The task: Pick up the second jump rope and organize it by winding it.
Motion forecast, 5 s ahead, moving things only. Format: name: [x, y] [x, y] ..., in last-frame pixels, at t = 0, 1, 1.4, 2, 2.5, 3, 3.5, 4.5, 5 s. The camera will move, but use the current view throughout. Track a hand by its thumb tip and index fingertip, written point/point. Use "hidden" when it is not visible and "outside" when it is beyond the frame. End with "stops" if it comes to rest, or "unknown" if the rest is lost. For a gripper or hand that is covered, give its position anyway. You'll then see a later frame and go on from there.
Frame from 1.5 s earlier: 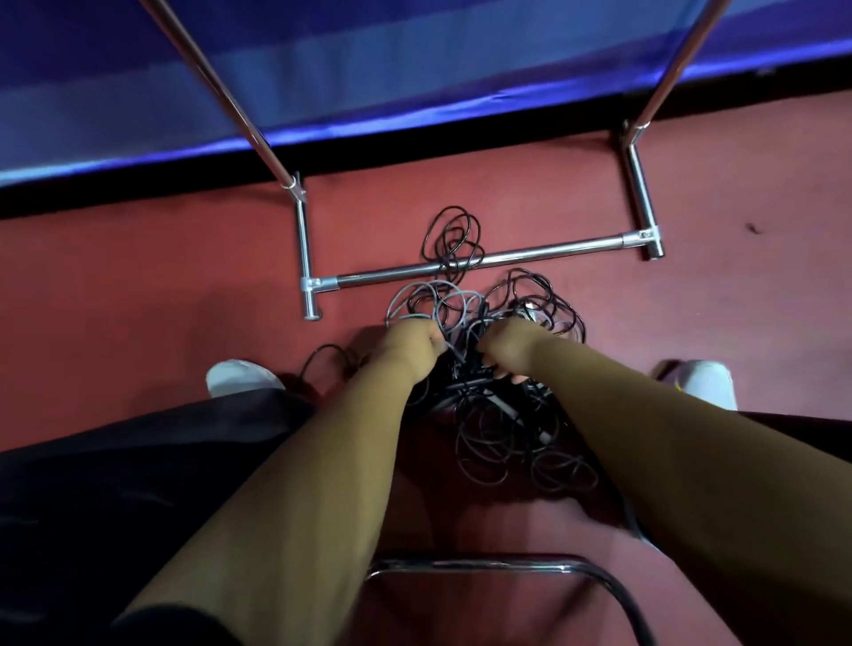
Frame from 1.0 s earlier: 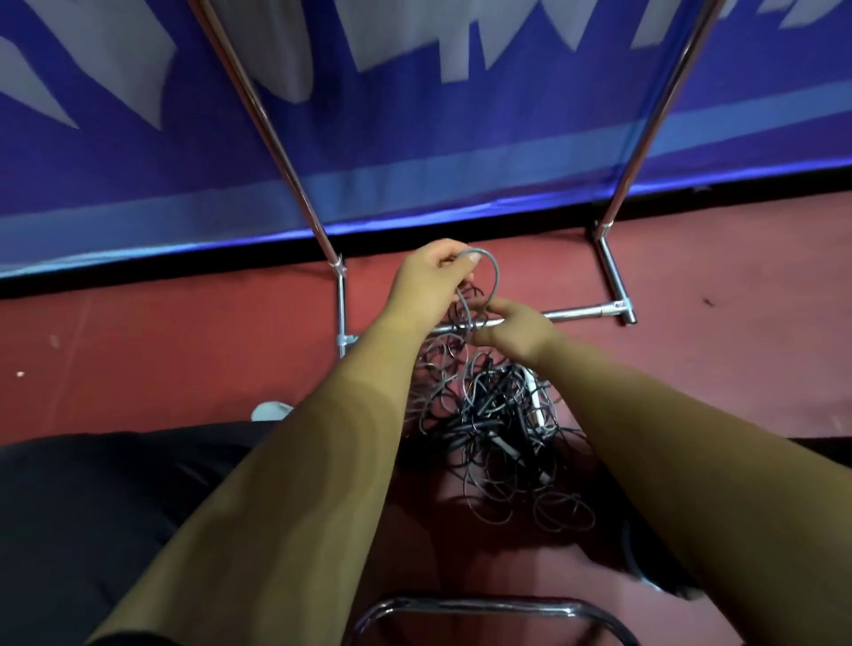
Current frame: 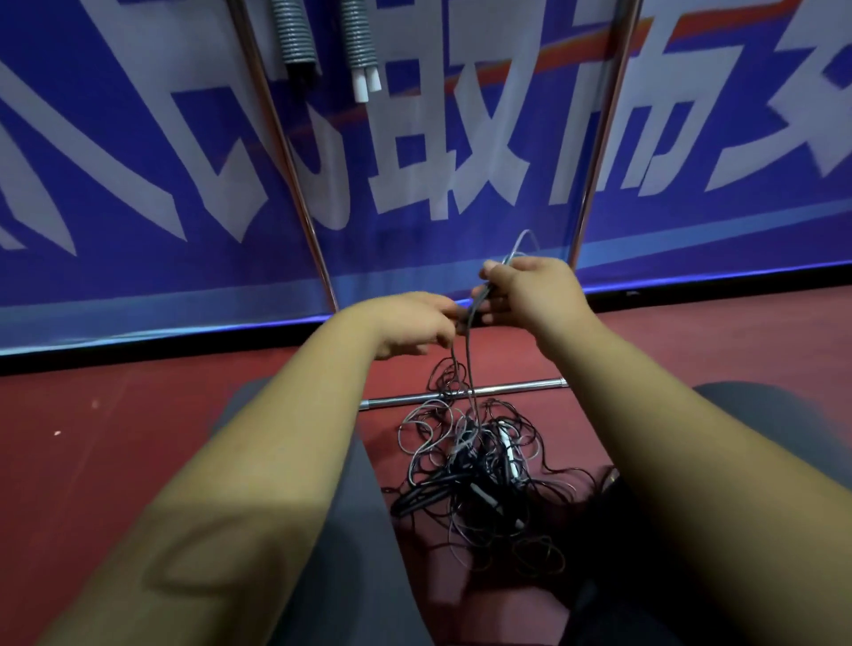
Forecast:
gray jump rope with black handles: [470, 333] [468, 306] [473, 323] [472, 330] [456, 319] [486, 316] [461, 335] [468, 332] [485, 323]
left hand: [447, 343]/[466, 332] [433, 242]/[442, 254] [464, 319]/[480, 312] [459, 275]/[472, 287] [415, 245]/[434, 260] [431, 257]/[449, 284] [409, 254]/[415, 249] [437, 271]/[444, 274] [453, 339]/[462, 341]
right hand: [492, 271]/[486, 283] [460, 306]/[458, 315] [494, 253]/[488, 265] [522, 272]/[499, 301] [458, 328]/[448, 331] [480, 306]/[463, 301] [437, 343]/[431, 346] [460, 319]/[452, 321] [482, 272]/[476, 279]

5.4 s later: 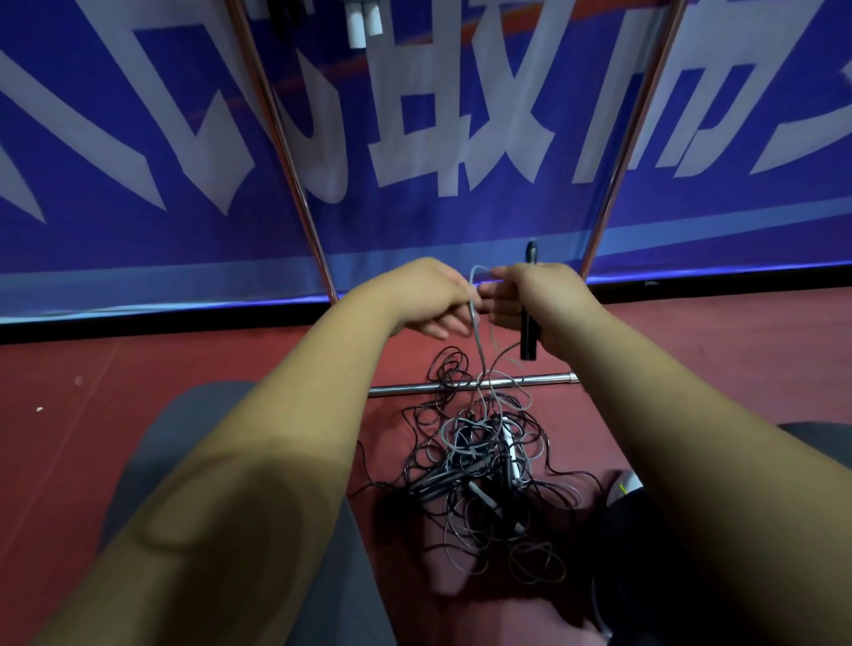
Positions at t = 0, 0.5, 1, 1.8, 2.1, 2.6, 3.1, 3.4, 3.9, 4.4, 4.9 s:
gray jump rope with black handles: [499, 320] [492, 324] [501, 318] [500, 319] [495, 327] [489, 332] [498, 322] [484, 342] [479, 345] [491, 338] [485, 333]
left hand: [468, 293]/[479, 306] [435, 279]/[450, 279] [460, 308]/[469, 314] [458, 334]/[478, 327] [454, 306]/[468, 305] [435, 285]/[451, 286] [458, 314]/[468, 321] [440, 257]/[444, 264] [409, 257]/[418, 253] [405, 269]/[397, 287] [456, 284]/[479, 278]
right hand: [495, 276]/[488, 282] [468, 286]/[457, 295] [511, 269]/[495, 278] [504, 271]/[490, 277] [491, 292]/[475, 297] [464, 295]/[451, 301] [502, 269]/[488, 275] [475, 332]/[451, 342] [455, 306]/[431, 318] [457, 314]/[441, 331] [449, 306]/[434, 330]

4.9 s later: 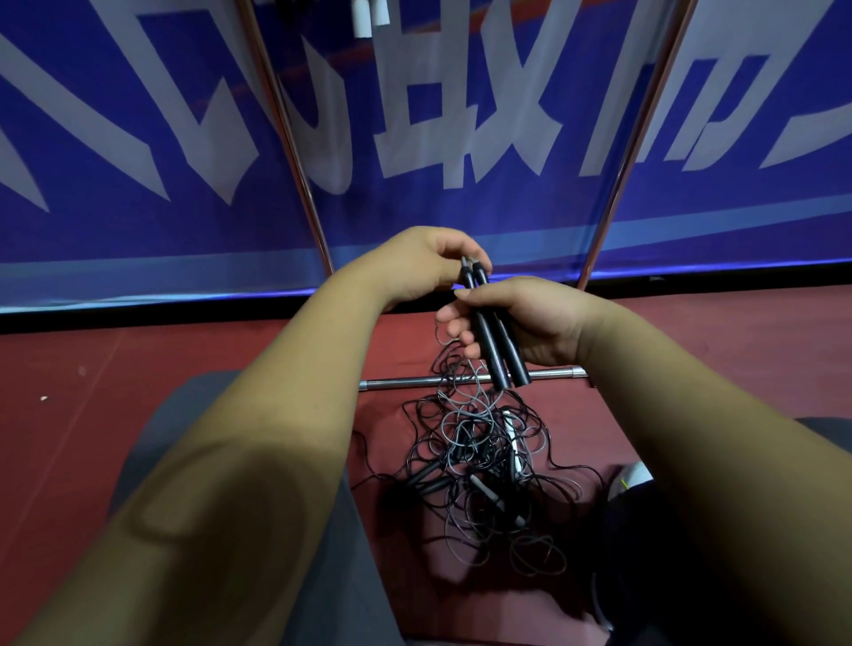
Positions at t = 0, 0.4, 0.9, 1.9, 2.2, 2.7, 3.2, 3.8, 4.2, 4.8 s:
gray jump rope with black handles: [491, 326] [478, 292] [491, 282] [484, 276] [485, 272] [482, 275] [486, 277] [484, 277] [490, 274] [547, 235]
left hand: [462, 277]/[485, 270] [448, 238]/[462, 245] [438, 239]/[454, 241] [471, 237]/[470, 240] [465, 242]/[471, 242] [471, 229]/[472, 234] [478, 229]/[473, 232] [481, 235]/[463, 223] [482, 221]/[460, 216] [475, 319]/[495, 318]
right hand: [455, 298]/[440, 322] [458, 286]/[450, 304] [473, 273]/[464, 293] [476, 255]/[463, 284] [489, 298]/[465, 282] [460, 304]/[453, 279] [456, 300]/[459, 289] [444, 300]/[456, 294] [460, 288]/[461, 287] [510, 237]/[521, 230]

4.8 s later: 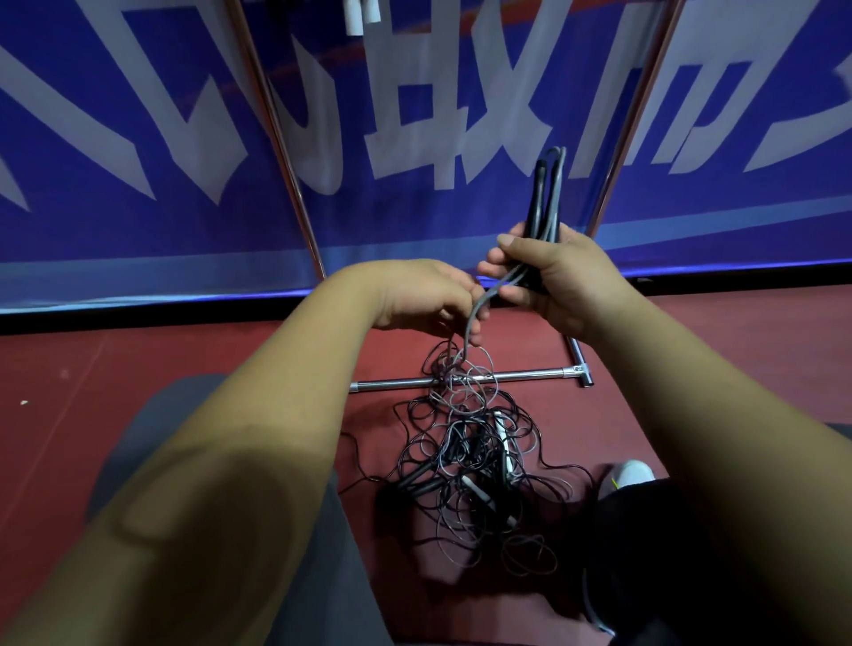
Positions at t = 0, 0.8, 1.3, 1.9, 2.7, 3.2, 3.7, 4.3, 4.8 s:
gray jump rope with black handles: [538, 236] [499, 262] [468, 356] [505, 286] [510, 248] [504, 251] [473, 278] [470, 272] [507, 254]
left hand: [467, 320]/[486, 319] [435, 285]/[444, 284] [474, 305]/[476, 290] [445, 307]/[451, 298] [465, 278]/[439, 273] [484, 239]/[473, 267] [464, 210]/[447, 254] [449, 223]/[463, 227] [469, 240]/[460, 265]
right hand: [501, 238]/[511, 231] [473, 288]/[460, 285] [481, 409]/[459, 412] [492, 313]/[491, 310] [511, 231]/[494, 254] [491, 249]/[490, 250] [460, 274]/[468, 287] [462, 287]/[470, 278] [496, 267]/[506, 257]

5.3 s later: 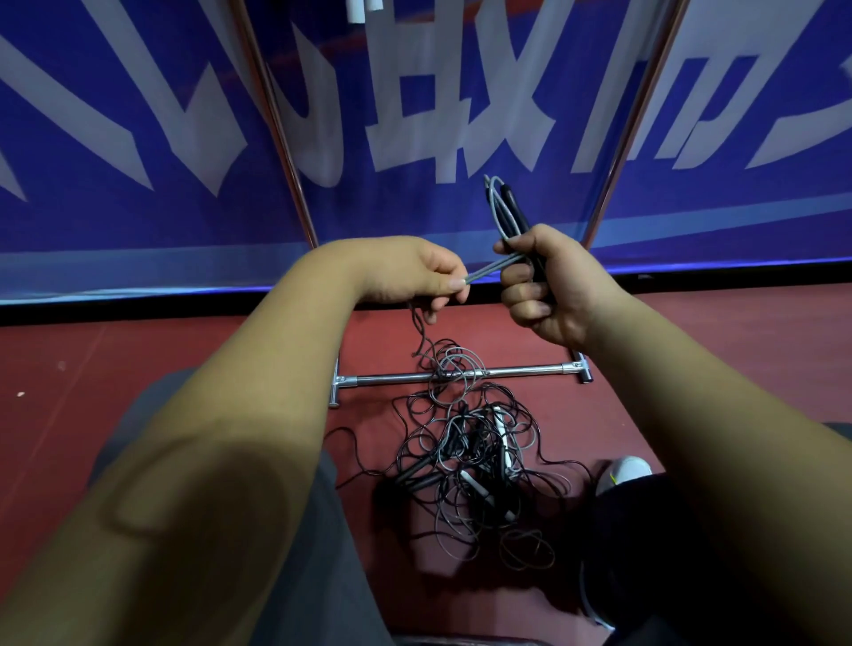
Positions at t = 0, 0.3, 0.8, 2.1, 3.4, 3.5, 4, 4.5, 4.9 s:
gray jump rope with black handles: [516, 242] [516, 243] [492, 266] [486, 265] [486, 256] [486, 256] [487, 260] [482, 257] [510, 238]
left hand: [462, 285]/[459, 301] [447, 308]/[452, 319] [451, 274]/[450, 291] [436, 295]/[429, 299] [472, 213]/[453, 235] [474, 210]/[459, 239] [488, 212]/[466, 257] [487, 204]/[471, 242] [487, 238]/[468, 272]
right hand: [512, 248]/[508, 250] [506, 236]/[503, 250] [491, 288]/[497, 285] [468, 271]/[475, 284] [488, 264]/[488, 264] [488, 263]/[484, 265] [487, 271]/[475, 274] [482, 272]/[470, 271] [510, 232]/[507, 250]

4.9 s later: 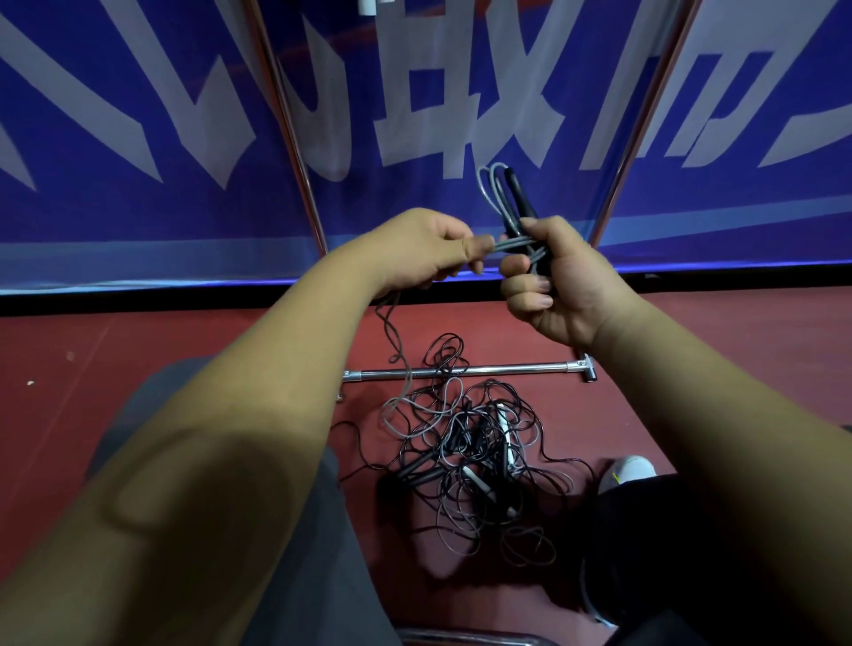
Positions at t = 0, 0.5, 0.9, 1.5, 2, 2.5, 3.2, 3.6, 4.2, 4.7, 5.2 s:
gray jump rope with black handles: [518, 233] [517, 235] [515, 238] [472, 299] [481, 308] [489, 257] [526, 241] [511, 239] [488, 262] [478, 298] [490, 285]
left hand: [494, 232]/[475, 267] [472, 289]/[476, 297] [452, 308]/[453, 311] [469, 274]/[473, 274] [474, 270]/[486, 264] [443, 295]/[441, 298] [461, 289]/[474, 274] [446, 295]/[446, 293] [451, 270]/[456, 273] [466, 263]/[481, 257] [454, 297]/[472, 277]
right hand: [518, 227]/[514, 245] [517, 218]/[505, 246] [505, 238]/[504, 253] [485, 331]/[464, 334] [484, 331]/[489, 331] [479, 257]/[478, 275] [523, 230]/[507, 242] [503, 227]/[484, 241] [496, 270]/[484, 289] [491, 329]/[480, 336] [489, 295]/[507, 301]

